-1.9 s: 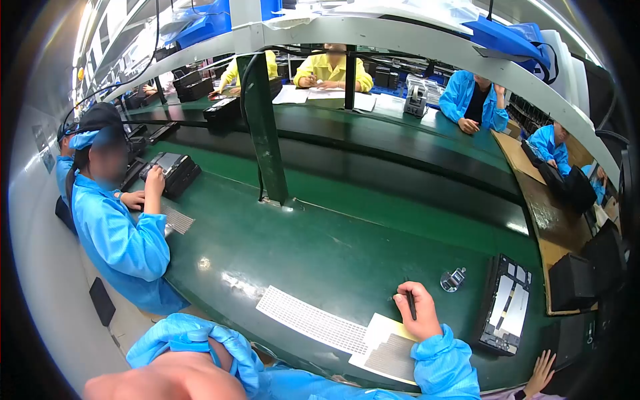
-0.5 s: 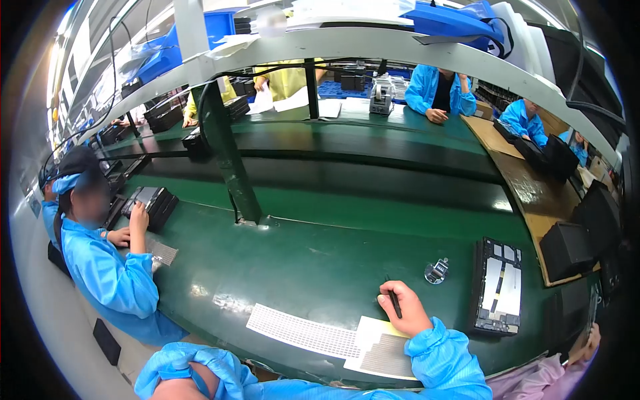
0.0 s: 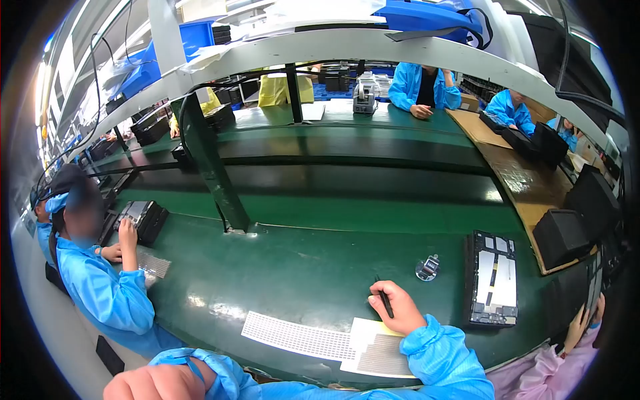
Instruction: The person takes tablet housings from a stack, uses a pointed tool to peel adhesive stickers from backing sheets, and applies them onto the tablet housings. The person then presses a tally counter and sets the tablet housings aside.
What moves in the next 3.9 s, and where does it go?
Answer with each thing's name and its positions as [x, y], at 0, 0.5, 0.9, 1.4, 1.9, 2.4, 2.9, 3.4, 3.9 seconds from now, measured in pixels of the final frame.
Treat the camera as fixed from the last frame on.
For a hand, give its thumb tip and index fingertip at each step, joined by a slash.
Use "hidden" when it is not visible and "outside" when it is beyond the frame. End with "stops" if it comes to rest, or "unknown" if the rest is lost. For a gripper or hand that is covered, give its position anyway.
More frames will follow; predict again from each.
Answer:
black tweezers: [385, 300] [385, 301] [387, 307] [487, 326] [520, 314] [517, 321] [514, 323] [500, 319] [399, 297]
black and silver tablet housing: [493, 279] [493, 279] [493, 279] [493, 279] [493, 279] [495, 282] [496, 283] [470, 251] [361, 261]
stack of black and silver tablet housings: [487, 282] [487, 282] [487, 282] [487, 282] [487, 282] [490, 286] [492, 286] [468, 255] [361, 264]
right hand: [369, 301]/[372, 291] [369, 301]/[372, 292] [372, 305]/[373, 295] [482, 311]/[485, 304] [515, 305]/[523, 301] [508, 311]/[516, 306] [503, 316]/[515, 310] [481, 309]/[503, 293] [383, 294]/[395, 280]

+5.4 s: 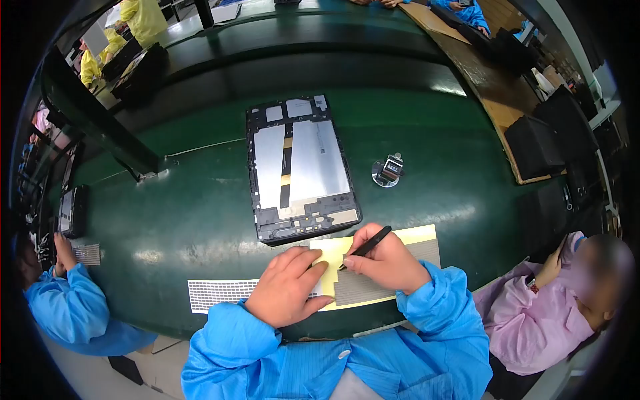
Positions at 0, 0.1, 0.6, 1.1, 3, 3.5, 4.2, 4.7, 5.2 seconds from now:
black tweezers: [367, 246] [366, 247] [372, 242] [328, 198] stops
left hand: [326, 299]/[324, 266] [326, 298]/[325, 264] [325, 300]/[323, 268] [287, 260]/[280, 235] unknown
right hand: [346, 259]/[353, 250] [344, 262]/[352, 252] [348, 255]/[357, 245] [303, 218]/[312, 205] stops

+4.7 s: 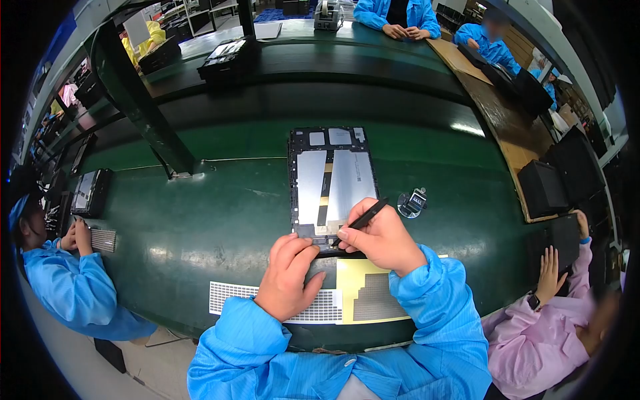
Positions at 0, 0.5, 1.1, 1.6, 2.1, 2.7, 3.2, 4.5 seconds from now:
black tweezers: [363, 220] [364, 221] [365, 223] [388, 270] [391, 268] [387, 269] [378, 219] [366, 288]
right hand: [339, 233]/[348, 224] [339, 233]/[348, 225] [341, 238]/[349, 227] [373, 278]/[379, 268] [370, 278]/[377, 272] [367, 280]/[374, 273] [355, 234]/[363, 223] [347, 303]/[352, 293]

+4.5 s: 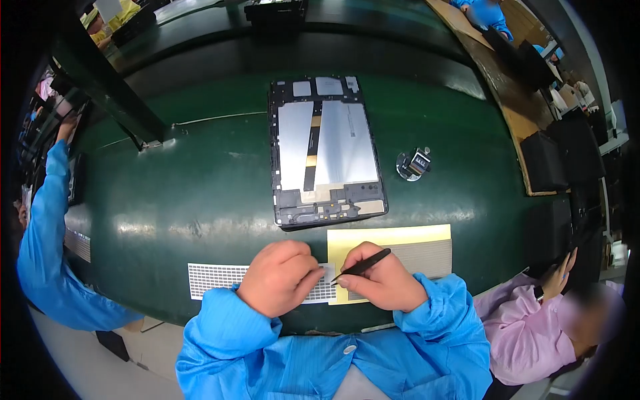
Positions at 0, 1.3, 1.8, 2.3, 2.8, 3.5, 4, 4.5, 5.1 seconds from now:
black tweezers: [363, 265] [378, 196] [373, 203] [426, 170] [397, 182] [391, 193] [372, 195] [364, 199] [365, 201]
black and silver tablet housing: [325, 147] [325, 147] [325, 147] [325, 147] [324, 144] [198, 203] [133, 219] stops
left hand: [316, 273]/[313, 266] [312, 253]/[314, 232] [321, 251]/[330, 226] [322, 244]/[333, 221] [295, 211]/[266, 178] [207, 307]/[200, 255] [142, 258]/[146, 265] [146, 292]/[145, 294] [156, 291]/[153, 293]
right hand: [341, 283]/[346, 270] [348, 213]/[357, 201] [346, 216]/[354, 204] [399, 162]/[399, 152] [371, 180]/[383, 166] [364, 199]/[373, 180] [361, 203]/[363, 190] [362, 209]/[357, 198] [364, 207]/[358, 201]

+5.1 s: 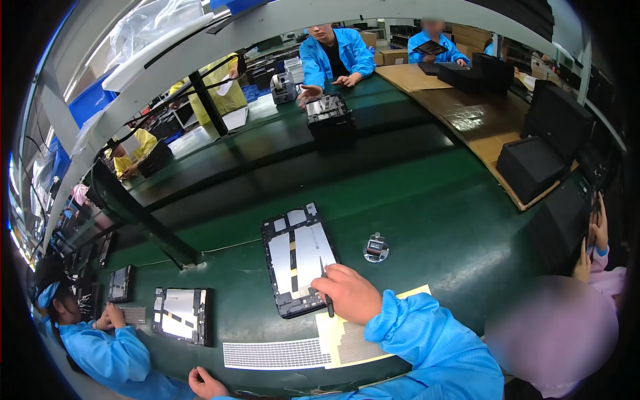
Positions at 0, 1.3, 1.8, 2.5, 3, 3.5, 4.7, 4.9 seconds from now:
black tweezers: [326, 288] [320, 288] [320, 285] [319, 286] [361, 301] [359, 315] [331, 293] [319, 282]
left hand: [199, 366]/[196, 368] [212, 349]/[206, 347] [307, 349]/[303, 339] [318, 359]/[315, 340] [318, 363]/[319, 338] [318, 363]/[319, 338] [297, 334]/[293, 320] [297, 333]/[293, 319]
right hand: [328, 292]/[318, 289] [320, 293]/[312, 283] [317, 293]/[309, 280] [316, 293]/[308, 281] [345, 303]/[337, 291] [339, 329]/[346, 321] [314, 308]/[319, 298] [305, 297]/[308, 288]

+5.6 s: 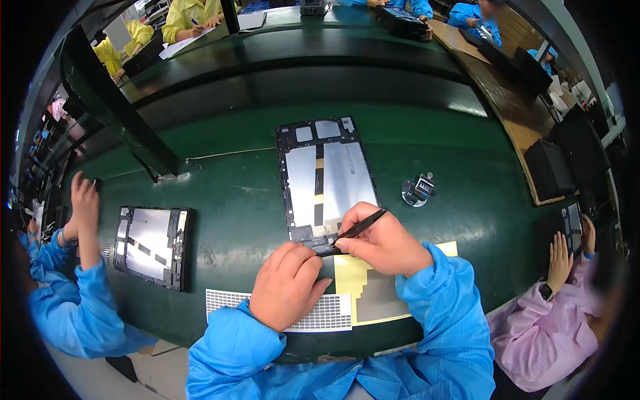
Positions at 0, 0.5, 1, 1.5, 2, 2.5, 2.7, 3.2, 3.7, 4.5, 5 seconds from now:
black tweezers: [360, 227] [392, 267] [395, 261] [388, 214] [385, 219] [394, 224] [383, 276] [376, 300] [392, 282] [377, 228] [416, 229]
left hand: [321, 284]/[320, 262] [328, 282]/[329, 247] [337, 291]/[330, 247] [338, 291]/[329, 247] [337, 291]/[329, 247] [337, 291]/[329, 248] [335, 289]/[329, 246] [335, 294]/[327, 246] [338, 294]/[327, 246] [335, 291]/[324, 249] [328, 284]/[321, 247]
right hand: [340, 245]/[344, 232] [370, 286]/[376, 275] [374, 277]/[379, 266] [365, 231]/[370, 218] [362, 236]/[366, 226] [367, 241]/[374, 229] [361, 291]/[368, 276] [353, 315]/[359, 305] [367, 299]/[374, 286] [353, 241]/[359, 233] [379, 232]/[386, 220]

